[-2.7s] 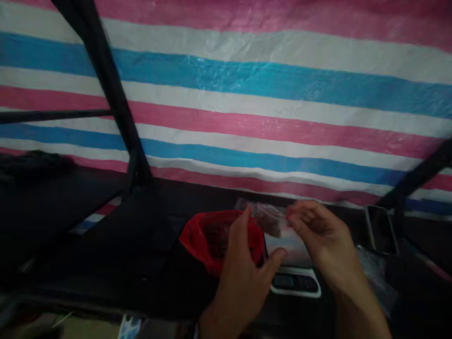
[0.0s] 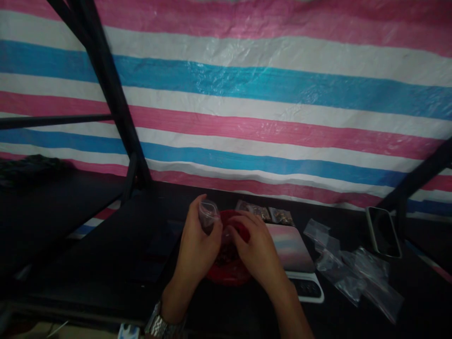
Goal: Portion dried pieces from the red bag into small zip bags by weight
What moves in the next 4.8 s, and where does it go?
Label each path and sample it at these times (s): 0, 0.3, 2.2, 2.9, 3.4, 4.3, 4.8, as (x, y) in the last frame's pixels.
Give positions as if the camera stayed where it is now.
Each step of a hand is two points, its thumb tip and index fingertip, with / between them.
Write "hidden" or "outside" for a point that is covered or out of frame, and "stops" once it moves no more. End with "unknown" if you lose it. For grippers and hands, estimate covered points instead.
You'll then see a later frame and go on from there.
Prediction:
small clear zip bag: (208, 217) (249, 220) (287, 245) (265, 237) (264, 235) (262, 238) (287, 208)
left hand: (219, 217)/(206, 195) (252, 236)/(242, 200) unknown
right hand: (232, 224)/(227, 222) (261, 218)/(256, 219) (302, 227)/(299, 234) (273, 223)/(270, 228) (270, 221)/(266, 224) (261, 223)/(258, 228) (294, 196)/(290, 198)

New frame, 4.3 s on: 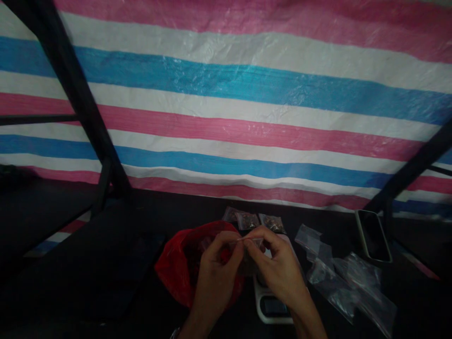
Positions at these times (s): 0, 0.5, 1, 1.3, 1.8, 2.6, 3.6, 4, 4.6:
small clear zip bag: (248, 254) (275, 217) (280, 223) stops
small clear zip bag: hidden hidden hidden (309, 237) (268, 270) (143, 262) (181, 304) (188, 322) (188, 309)
left hand: (243, 242)/(243, 246) (229, 247)/(235, 228) (213, 255)/(227, 247) (215, 262)/(232, 259) (274, 277)/(269, 248) (156, 245)/(152, 233) (184, 280)/(201, 271) (185, 289)/(200, 291) (190, 284)/(199, 277)
right hand: (246, 239)/(243, 244) (282, 204)/(279, 206) (292, 220)/(286, 221) (301, 237)/(301, 241) (265, 275)/(273, 276) (217, 245)/(214, 247) (244, 270)/(221, 255) (232, 272)/(222, 258) (211, 273)/(207, 278)

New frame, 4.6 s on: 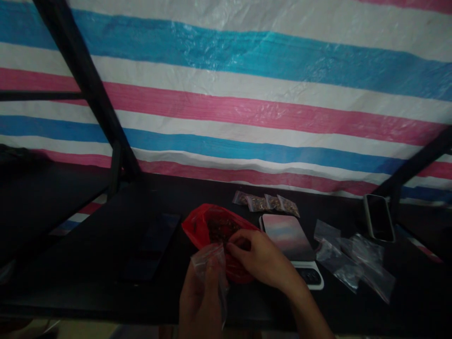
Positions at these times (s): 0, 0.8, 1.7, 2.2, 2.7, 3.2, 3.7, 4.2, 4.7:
small clear zip bag: (211, 273) (226, 251) (205, 248) (193, 246) (190, 245) (198, 234) stops
left hand: (213, 252)/(216, 249) (235, 251)/(226, 234) unknown
right hand: (227, 245)/(223, 250) (237, 241)/(233, 231) (233, 232)/(229, 228) (222, 237)/(220, 240) (222, 231)/(218, 236) (228, 228)/(226, 226) (236, 231)/(231, 226) (225, 234)/(223, 232) (222, 236)/(221, 236)

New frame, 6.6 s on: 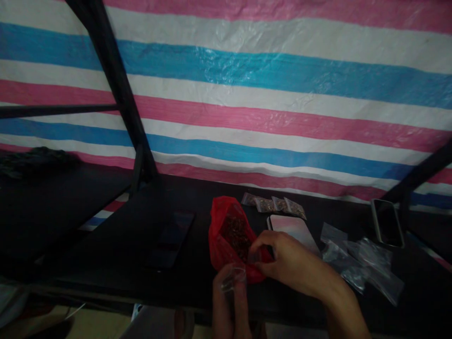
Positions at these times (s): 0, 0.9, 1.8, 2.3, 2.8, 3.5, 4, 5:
small clear zip bag: (233, 282) hidden (218, 239) (220, 235) (206, 239) (209, 235) (224, 234) (211, 234)
small clear scoop cup: (253, 256) hidden (240, 219) (227, 221) (236, 227) (231, 226) (229, 223) (236, 226)
right hand: (265, 265)/(250, 261) (238, 239)/(233, 236) (245, 215)/(243, 216) (234, 227)/(231, 214) (237, 228)/(233, 224) (235, 219)/(233, 222) (233, 233)/(228, 218) (236, 221)/(235, 223)

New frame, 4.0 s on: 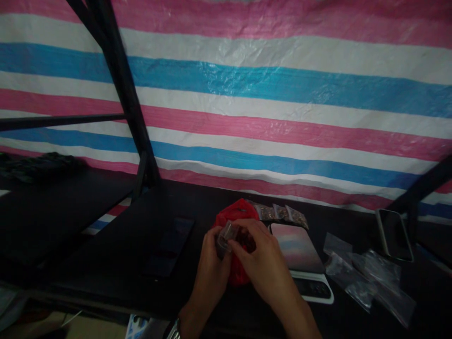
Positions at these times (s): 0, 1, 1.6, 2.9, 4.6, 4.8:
small clear zip bag: (223, 243) (210, 243) (222, 241) (301, 238) (295, 248) (292, 231)
small clear scoop cup: (228, 232) (236, 235) (225, 231) (245, 233) stops
left hand: (231, 241)/(223, 229) (221, 239)/(215, 234) (233, 240)/(225, 228) (250, 274)/(256, 251) (268, 292)/(279, 268) (244, 273)/(256, 252)
right hand: (232, 243)/(228, 227) (235, 230)/(235, 232) (232, 244)/(226, 229) (311, 227)/(307, 238) (303, 229)/(302, 232) (301, 221)/(301, 223)

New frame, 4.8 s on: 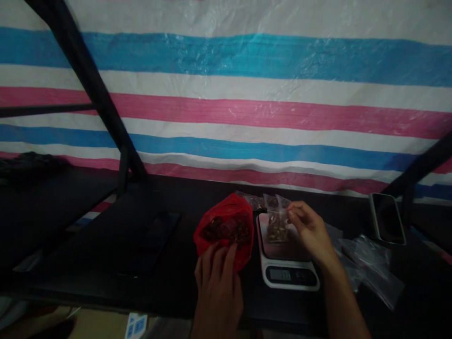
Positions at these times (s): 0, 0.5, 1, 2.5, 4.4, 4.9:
small clear zip bag: (277, 221) (232, 234) (228, 243) (231, 239) (278, 237) (278, 237)
red plastic bag of dried pieces: (225, 232) (210, 235) (209, 234) (212, 234) stops
left hand: (226, 266)/(239, 245) (206, 259)/(215, 247) (204, 253)/(213, 255) (211, 247)/(219, 244) unknown
right hand: (285, 210)/(287, 212) (229, 210)/(224, 206) (222, 221)/(218, 217) (223, 218)/(216, 216) (308, 211)/(302, 213) (301, 218)/(297, 216)

